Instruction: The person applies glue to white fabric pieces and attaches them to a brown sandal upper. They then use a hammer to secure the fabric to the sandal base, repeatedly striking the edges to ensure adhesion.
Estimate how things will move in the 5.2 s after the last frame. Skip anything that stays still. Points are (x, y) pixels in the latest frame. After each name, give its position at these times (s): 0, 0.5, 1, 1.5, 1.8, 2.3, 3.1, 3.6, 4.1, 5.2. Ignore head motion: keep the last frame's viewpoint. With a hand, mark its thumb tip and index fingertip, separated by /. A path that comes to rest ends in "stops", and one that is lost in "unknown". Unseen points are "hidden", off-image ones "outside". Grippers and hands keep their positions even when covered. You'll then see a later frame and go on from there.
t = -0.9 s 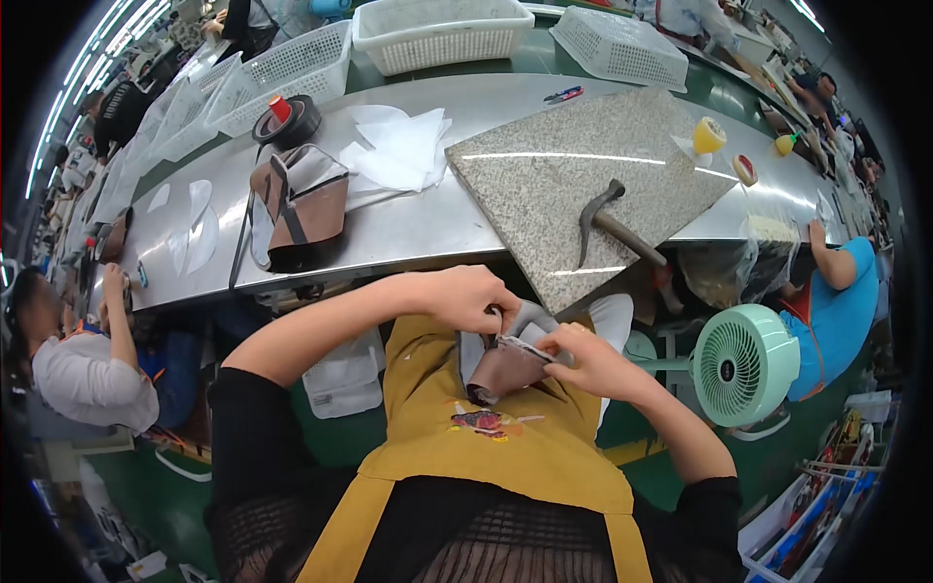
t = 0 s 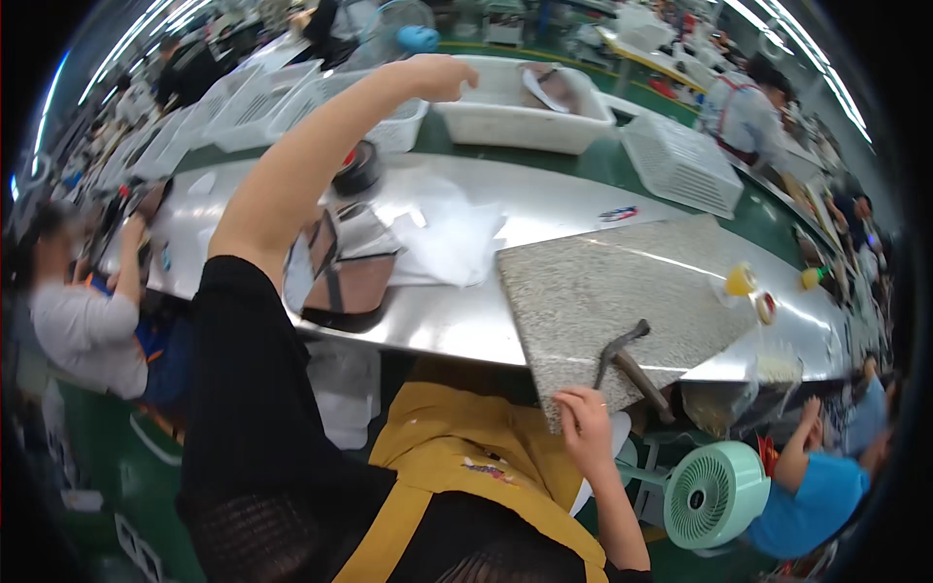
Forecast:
brown sandal upper with black straps: (344, 265) (341, 262) (330, 271) (447, 199) (588, 303) (574, 310) (562, 327) (570, 312) (576, 321) (587, 326)
hammer with wooden handle: (630, 367) (630, 367) (636, 346) (674, 339) (681, 343) stops
yellow glue bottle: (739, 281) (739, 281) (739, 281) (739, 281) (739, 281) (739, 281) (770, 321) (722, 346) (653, 292) (655, 271)
left hand: (455, 92)/(471, 85) (312, 229)/(310, 211) (304, 238)/(326, 232) (448, 135)/(436, 129) (595, 283)/(595, 252) (651, 265)/(664, 257) (691, 295)/(704, 296) (629, 286)/(624, 275) (598, 313)/(607, 295) (602, 315)/(609, 295)
right hand: (566, 407)/(562, 398) (586, 386)/(581, 376) (640, 348)/(632, 331) (678, 343)/(680, 322) (651, 358)/(657, 336) (673, 331)/(683, 307) (782, 309)/(778, 312) (740, 340)/(734, 324) (637, 297)/(666, 267) (641, 276)/(663, 241)

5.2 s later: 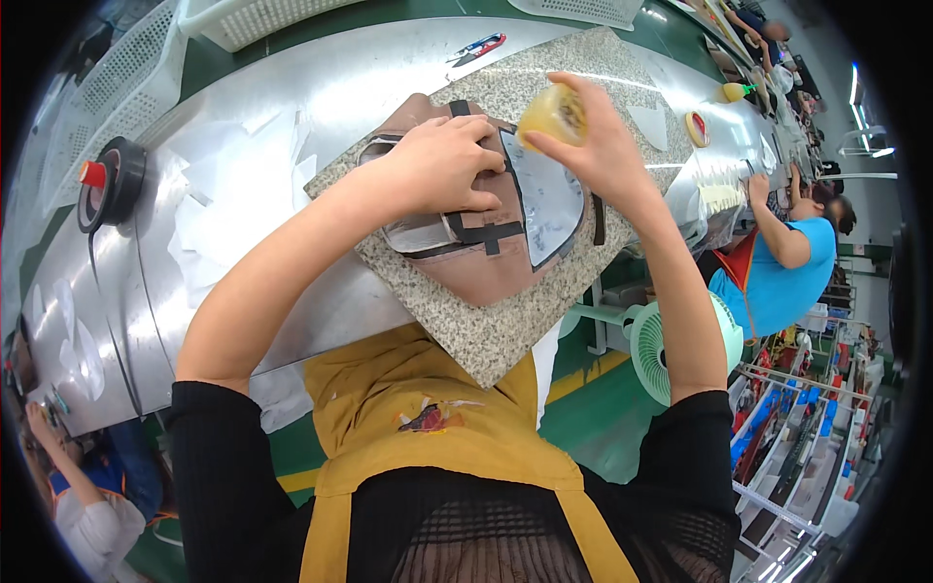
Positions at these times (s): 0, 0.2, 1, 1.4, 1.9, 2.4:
yellow glue bottle: (553, 120) (557, 129) (563, 147) (593, 154) (580, 149) (577, 245)
right hand: (533, 134)/(554, 76) (543, 149)/(557, 92) (545, 165)/(559, 110) (582, 171)/(596, 112) (567, 160)/(584, 108) (568, 262)/(570, 194)

